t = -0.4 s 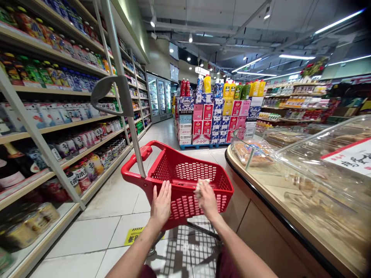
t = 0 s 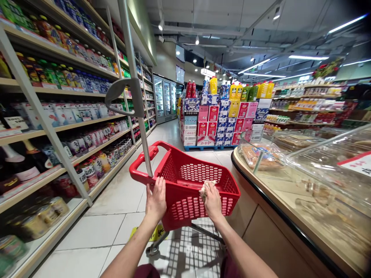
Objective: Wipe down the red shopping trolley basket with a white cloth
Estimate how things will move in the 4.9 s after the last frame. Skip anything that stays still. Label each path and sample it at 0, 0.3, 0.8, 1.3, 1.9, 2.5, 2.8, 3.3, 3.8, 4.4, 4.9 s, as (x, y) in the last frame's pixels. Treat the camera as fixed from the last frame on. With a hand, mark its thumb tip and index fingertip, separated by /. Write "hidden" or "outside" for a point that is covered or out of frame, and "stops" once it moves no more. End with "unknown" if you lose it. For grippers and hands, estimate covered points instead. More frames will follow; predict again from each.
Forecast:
white cloth: (206, 188) (176, 182) (158, 179) (148, 166) (147, 136) (160, 187) (164, 182) (185, 200) (197, 193) (213, 202) (220, 193)
left hand: (165, 198)/(168, 180) (154, 194)/(158, 178) (136, 196)/(142, 176) (135, 199)/(141, 178) (135, 199)/(142, 178) (136, 198)/(142, 178) (137, 197)/(142, 177) (157, 196)/(160, 178) (172, 196)/(175, 181) (182, 198)/(186, 184) (183, 200)/(188, 183)
right hand: (202, 191)/(197, 182) (179, 190)/(173, 181) (155, 184)/(148, 175) (149, 179)/(139, 171) (144, 162)/(135, 154) (159, 206)/(152, 198) (167, 203)/(159, 195) (185, 208)/(178, 200) (202, 206)/(195, 197) (216, 210)/(208, 201) (225, 209)/(218, 198)

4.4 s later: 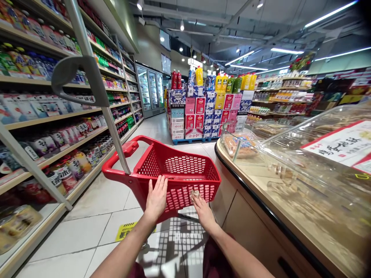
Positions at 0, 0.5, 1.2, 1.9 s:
white cloth: (195, 195) (202, 185) (216, 184) (196, 191)
right hand: (197, 202)/(189, 194) (207, 200)/(200, 190) (217, 197)/(214, 186) (198, 201)/(190, 192)

